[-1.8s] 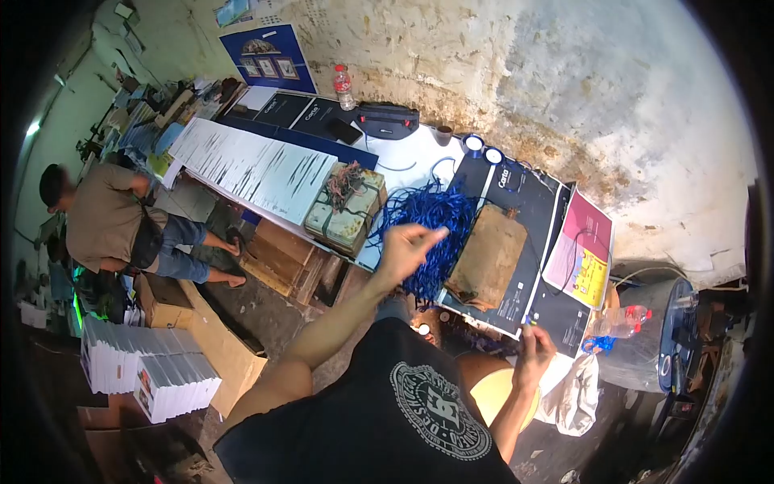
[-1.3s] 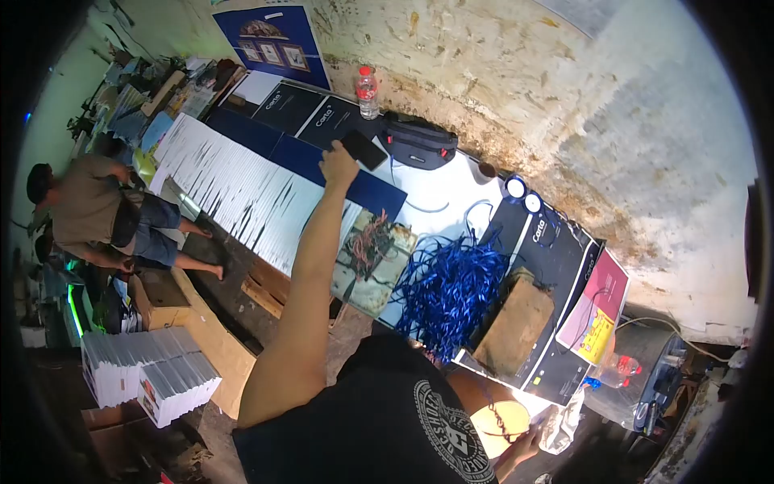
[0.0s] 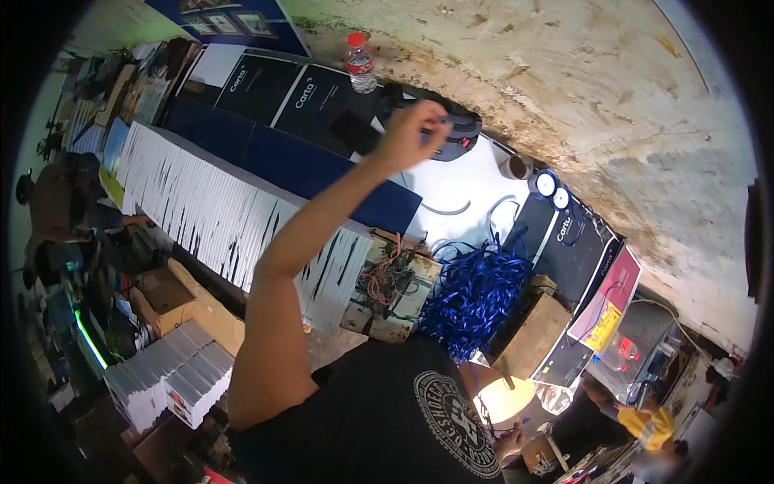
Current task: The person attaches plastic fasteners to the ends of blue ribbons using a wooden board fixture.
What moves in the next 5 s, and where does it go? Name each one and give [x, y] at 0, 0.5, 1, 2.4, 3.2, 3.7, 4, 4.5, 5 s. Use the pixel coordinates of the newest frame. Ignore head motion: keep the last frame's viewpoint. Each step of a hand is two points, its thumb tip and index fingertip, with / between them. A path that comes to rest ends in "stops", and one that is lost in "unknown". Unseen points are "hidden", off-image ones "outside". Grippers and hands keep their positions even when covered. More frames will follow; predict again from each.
small glass of dark coffee: [516, 168] [516, 168] [516, 168] [516, 168] [519, 167] [520, 172] [541, 187] [586, 435] outside
bunch of blue ribbon strands: [486, 417] [479, 414] hidden hidden [501, 431] [504, 425] [506, 421] [515, 419] hidden
left hand: [447, 129]/[443, 114] [496, 182]/[499, 166] [446, 130]/[428, 108] [515, 155]/[503, 117] [518, 185]/[515, 149] [521, 187]/[519, 158] [544, 208]/[544, 170] [566, 468]/[596, 460] outside
right hand: [521, 425]/[519, 423] [513, 430]/[508, 428] [505, 436]/[502, 433] [502, 430]/[499, 429] [500, 433]/[497, 432] [506, 429]/[503, 429] [510, 420]/[508, 420] [530, 416]/[527, 412] [532, 414]/[531, 413]

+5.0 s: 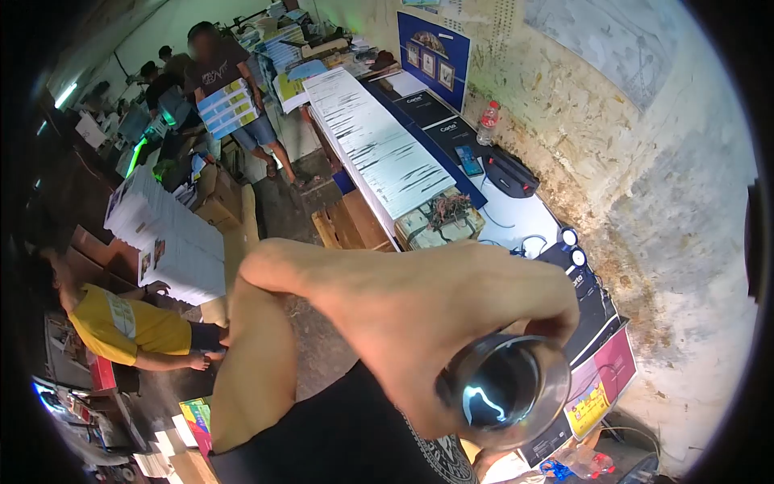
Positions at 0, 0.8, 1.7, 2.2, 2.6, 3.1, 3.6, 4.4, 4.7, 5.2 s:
small glass of dark coffee: [505, 387] hidden [566, 124] [576, 163] [558, 195] [556, 201] [554, 203] [553, 213] stops
bunch of blue ribbon strands: hidden hidden hidden [506, 390] [494, 394] [509, 384] [506, 394] [564, 414] [564, 402] [534, 424]
left hand: [473, 421]/[547, 346] [481, 380]/[518, 347] [570, 120]/[581, 110] [566, 182]/[576, 164] [552, 209]/[557, 193] [550, 213]/[553, 195] [546, 215]/[550, 193] [533, 173]/[525, 171] [596, 275]/[595, 274] [548, 419]/[550, 417]
right hand: [507, 420]/[504, 420] [498, 402]/[494, 402] [539, 391]/[532, 393] [529, 401]/[524, 401] [513, 416]/[509, 415] [513, 408]/[510, 408] [506, 414]/[506, 414] [554, 418]/[552, 413] [557, 414]/[558, 408] [527, 435]/[530, 428]

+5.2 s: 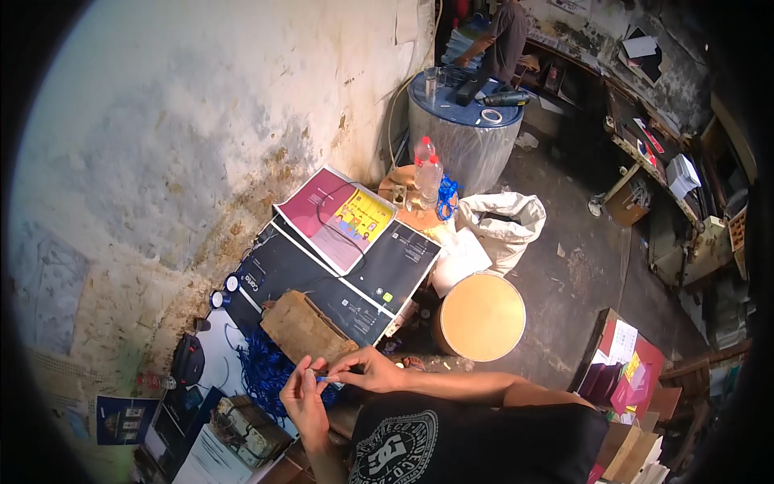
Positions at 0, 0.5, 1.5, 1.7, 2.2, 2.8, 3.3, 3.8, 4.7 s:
bunch of blue ribbon strands: [321, 379] [321, 363] [303, 364] [304, 369] [272, 390] [262, 401] [318, 414] [315, 390] [273, 322]
left hand: [309, 369]/[312, 361] [302, 362]/[307, 357] [307, 368]/[315, 363] [298, 367]/[308, 362] [215, 393]/[220, 385] [193, 422]/[191, 412] [286, 445]/[289, 443] [317, 394]/[321, 392] [269, 327]/[275, 332]
right hand: [336, 379]/[330, 376] [336, 365]/[331, 365] [316, 367]/[313, 368] [310, 371]/[304, 370] [326, 387]/[329, 391] [337, 375]/[337, 382] [348, 383]/[344, 385] [324, 387]/[320, 387] [275, 317]/[282, 316]

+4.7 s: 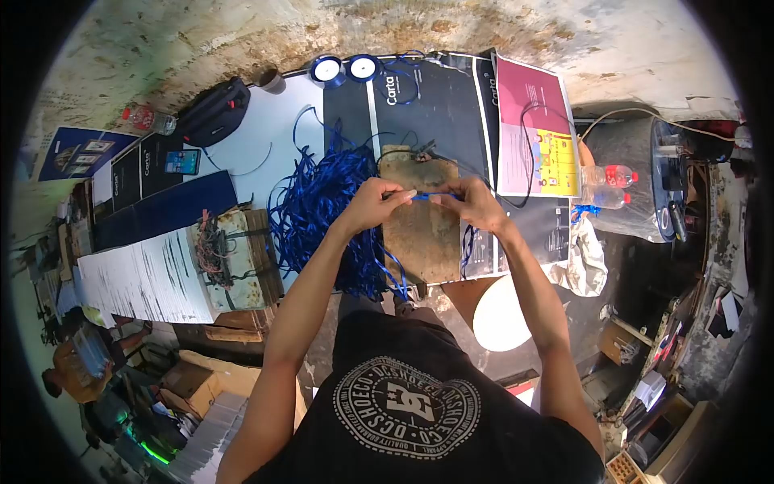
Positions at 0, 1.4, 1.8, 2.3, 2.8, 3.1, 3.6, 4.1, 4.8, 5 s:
bunch of blue ribbon strands: [421, 196] [421, 175] [420, 186] [419, 236] [420, 179] [422, 170] [420, 177] [419, 236] [422, 169] [419, 179]
left hand: [410, 195]/[406, 203] [413, 169]/[408, 178] [410, 183]/[407, 193] [409, 231]/[404, 238] [408, 176]/[403, 184] [409, 165]/[404, 171] [409, 174]/[403, 178] [408, 232]/[402, 237] [409, 168]/[405, 171] [407, 177]/[403, 180]
right hand: [438, 199]/[441, 202] [434, 172]/[437, 174] [432, 181]/[435, 186] [430, 236]/[434, 236] [436, 178]/[439, 177] [437, 169]/[441, 171] [431, 176]/[435, 175] [432, 235]/[434, 234] [435, 168]/[437, 167] [431, 176]/[433, 173]

